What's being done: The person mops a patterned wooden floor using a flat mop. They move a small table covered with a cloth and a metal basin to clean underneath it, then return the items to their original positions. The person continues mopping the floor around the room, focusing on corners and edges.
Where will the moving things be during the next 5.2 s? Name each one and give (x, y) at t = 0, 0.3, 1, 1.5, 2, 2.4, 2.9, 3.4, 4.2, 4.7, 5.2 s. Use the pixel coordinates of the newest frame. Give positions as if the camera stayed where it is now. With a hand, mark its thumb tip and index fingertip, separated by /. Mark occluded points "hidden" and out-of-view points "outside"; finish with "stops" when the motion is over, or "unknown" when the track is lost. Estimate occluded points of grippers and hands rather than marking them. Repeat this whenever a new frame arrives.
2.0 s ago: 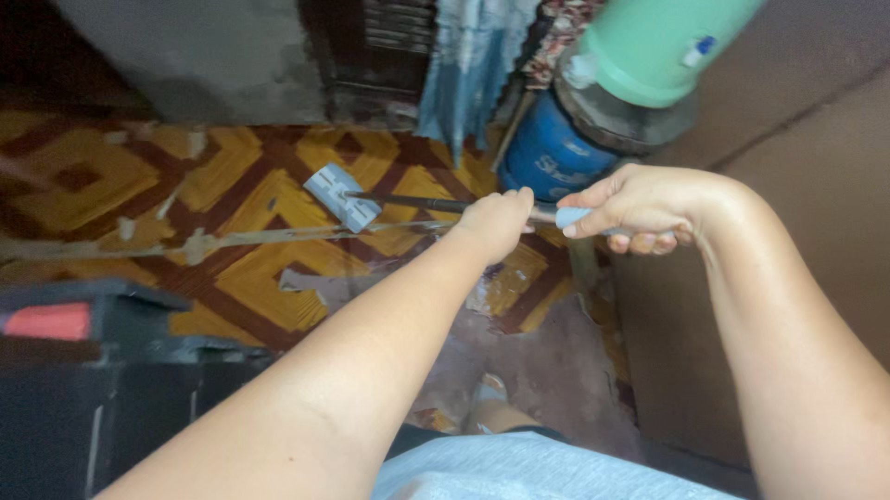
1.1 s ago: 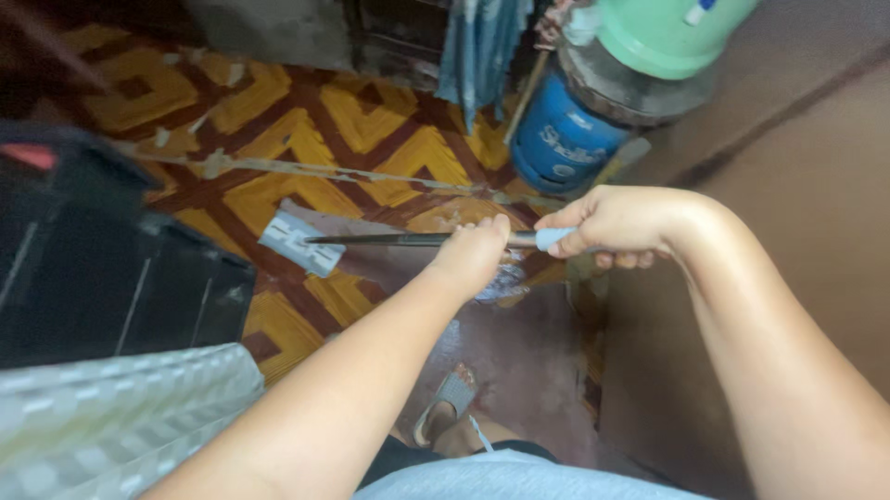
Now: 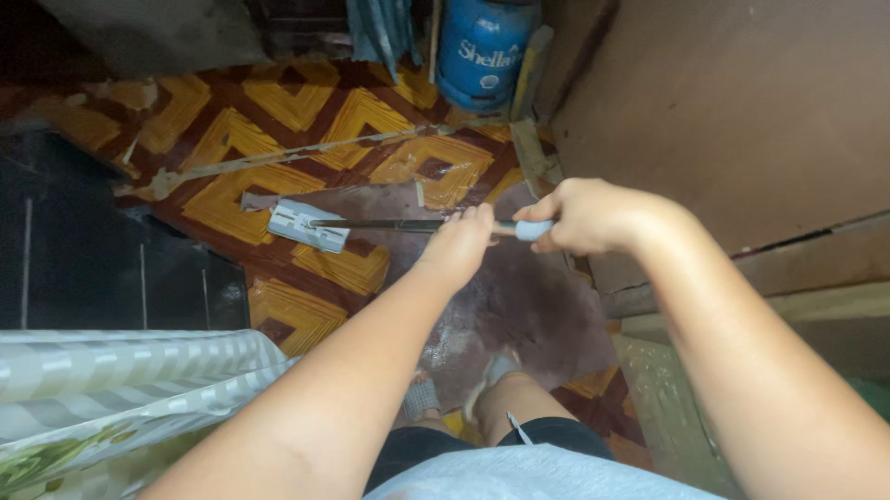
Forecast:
flat mop with metal handle: (424, 225) (517, 244) (551, 300) (649, 336) (563, 345) (510, 406) outside outside outside outside outside
left hand: (498, 237)/(489, 221) (570, 265)/(572, 252) (569, 316)/(583, 308) (678, 358)/(694, 348) (579, 368)/(586, 367) (523, 441)/(540, 437) outside outside outside outside outside
right hand: (545, 250)/(527, 220) (636, 295)/(617, 264) (641, 368)/(622, 337) (804, 424)/(767, 383) (644, 452)/(623, 413) outside/(554, 488) outside outside outside outside outside

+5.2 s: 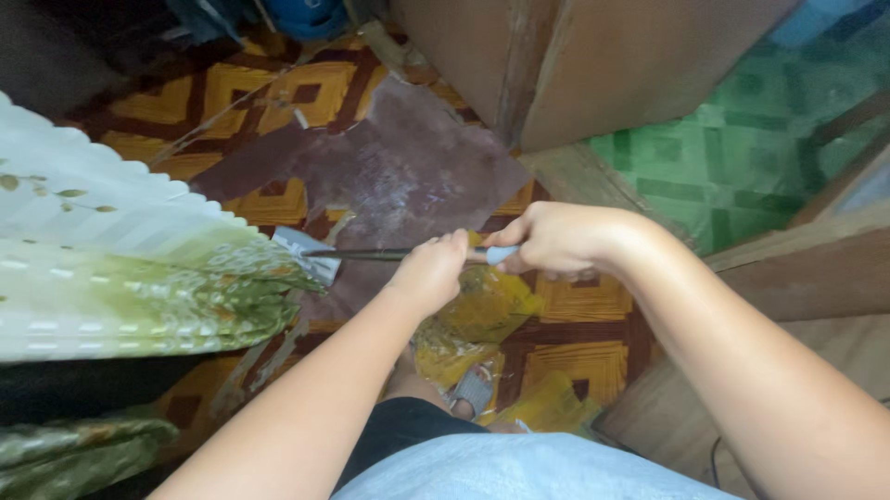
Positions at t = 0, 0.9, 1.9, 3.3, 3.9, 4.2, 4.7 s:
flat mop with metal handle: (396, 254) (469, 306) (459, 448) (270, 314) (180, 179) (167, 75) (28, 32)
left hand: (450, 271)/(458, 252) (556, 316)/(552, 299) (529, 444)/(545, 429) (292, 341)/(284, 335) (217, 164)/(254, 172) (223, 66)/(241, 70) (91, 35)/(112, 30)
right hand: (506, 271)/(486, 252) (609, 371)/(597, 327) outside (313, 327)/(315, 338) (239, 186)/(248, 192) (223, 63)/(224, 73) (73, 15)/(75, 21)

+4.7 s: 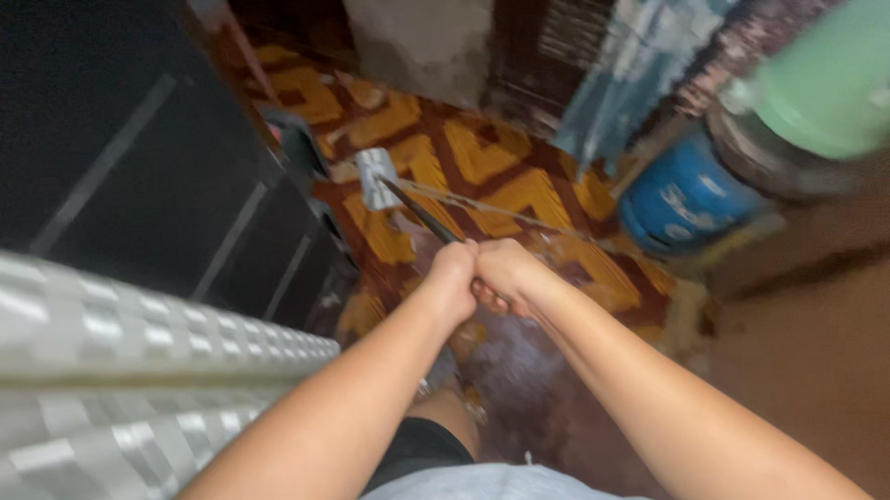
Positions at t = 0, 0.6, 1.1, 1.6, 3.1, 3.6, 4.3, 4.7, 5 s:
flat mop with metal handle: (424, 218) (351, 39) outside outside outside outside outside outside outside
left hand: (467, 236)/(485, 252) (391, 66)/(410, 76) outside/(382, 4) outside outside outside outside outside outside
right hand: (468, 263)/(462, 271) (398, 71)/(392, 77) outside outside outside outside outside outside outside

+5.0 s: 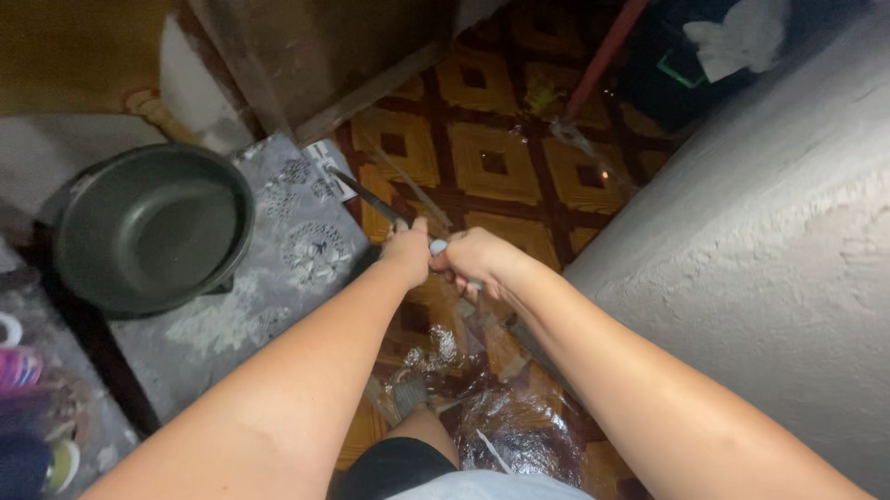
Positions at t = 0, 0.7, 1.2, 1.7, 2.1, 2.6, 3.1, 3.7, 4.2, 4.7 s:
flat mop with metal handle: (378, 206) (395, 7) outside outside outside (350, 16) (361, 89) (376, 154) (408, 221) (395, 192)
small table with gray floral cloth: (229, 299) (229, 299) (229, 299) (229, 299) (229, 299) (229, 299) (229, 299) (229, 299) (229, 299) (281, 249)
round gray basin: (156, 229) (156, 229) (156, 229) (156, 229) (156, 229) (156, 229) (156, 229) (156, 229) (156, 229) (198, 180)
left hand: (428, 251)/(426, 217) (390, 51)/(383, 26) outside outside outside (351, 52)/(349, 70) (386, 197)/(399, 209) (374, 258)/(380, 265) (381, 280)/(380, 275) (389, 281)/(383, 273)
right hand: (431, 261)/(435, 265) outside outside outside outside outside/(357, 0) (358, 61)/(354, 67) (381, 145)/(374, 144) (420, 218)/(412, 220) (400, 187)/(395, 186)

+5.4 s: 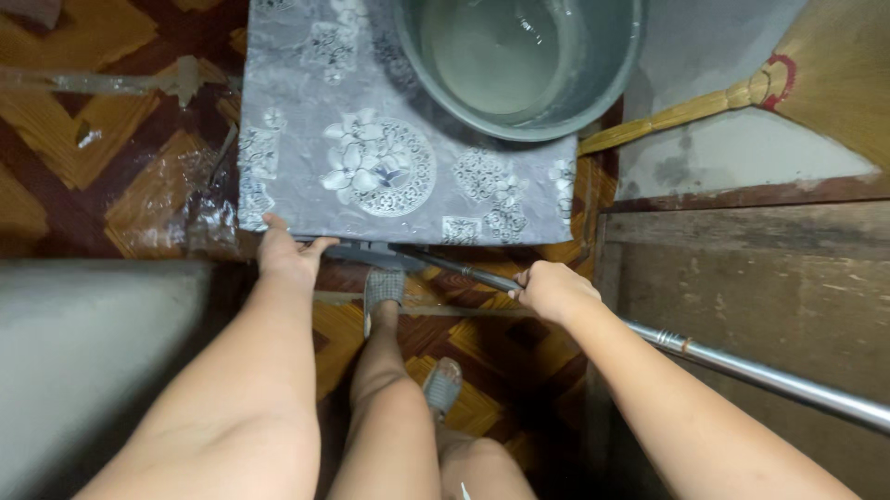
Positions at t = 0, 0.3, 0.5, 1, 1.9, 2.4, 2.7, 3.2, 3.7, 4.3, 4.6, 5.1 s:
flat mop with metal handle: (501, 283) (540, 286) (550, 287) (622, 318) (751, 289) (834, 360) (876, 346) (848, 250) (823, 94) (820, 10) outside outside
small table with gray floral cloth: (406, 125) (400, 133) (398, 120) (379, 126) (386, 110) stops
round gray basin: (517, 53) (501, 76) (502, 58) (481, 65) (509, 20) stops
left hand: (264, 214)/(293, 218) (255, 215)/(280, 215) (256, 212)/(277, 211) (249, 222)/(263, 218) (786, 340)/(740, 340) (854, 367)/(809, 384) (829, 300)/(844, 315) (830, 215)/(783, 225) (806, 137)/(770, 161) (850, 100)/(808, 125) outside/(853, 90) outside/(861, 66)
right hand: (511, 295)/(518, 285) (541, 295)/(547, 287) (557, 298)/(561, 289) (640, 329)/(639, 319) (760, 329)/(773, 339) (880, 412)/(878, 426) outside (889, 311)/(877, 314) (821, 161)/(821, 169) (811, 60)/(807, 78) outside/(838, 5) outside/(844, 7)

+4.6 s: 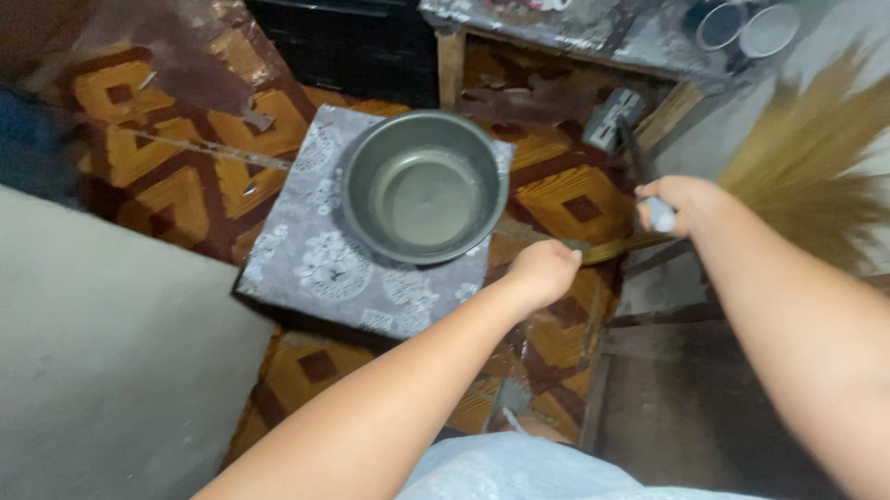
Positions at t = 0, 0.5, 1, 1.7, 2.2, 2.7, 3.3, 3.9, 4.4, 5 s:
flat mop with metal handle: (637, 167) (651, 152) (599, 161) (588, 176) (586, 165) (559, 116) (539, 82) (547, 95) (605, 148) (580, 100)
left hand: (579, 254)/(571, 262) (588, 236)/(580, 247) (567, 224)/(560, 238) (573, 241)/(566, 260) (582, 244)/(572, 259) (546, 193)/(545, 207) (534, 202)/(526, 218) (529, 211)/(526, 239) (581, 229)/(568, 212) (585, 168)/(563, 81)
right hand: (635, 187)/(637, 197) (658, 185)/(666, 197) (606, 192)/(617, 198) (618, 205)/(624, 196) (633, 184)/(637, 182) (599, 142)/(605, 130) (568, 68)/(580, 73) (566, 95)/(575, 102) (681, 127)/(682, 144) (645, 52)/(601, 90)

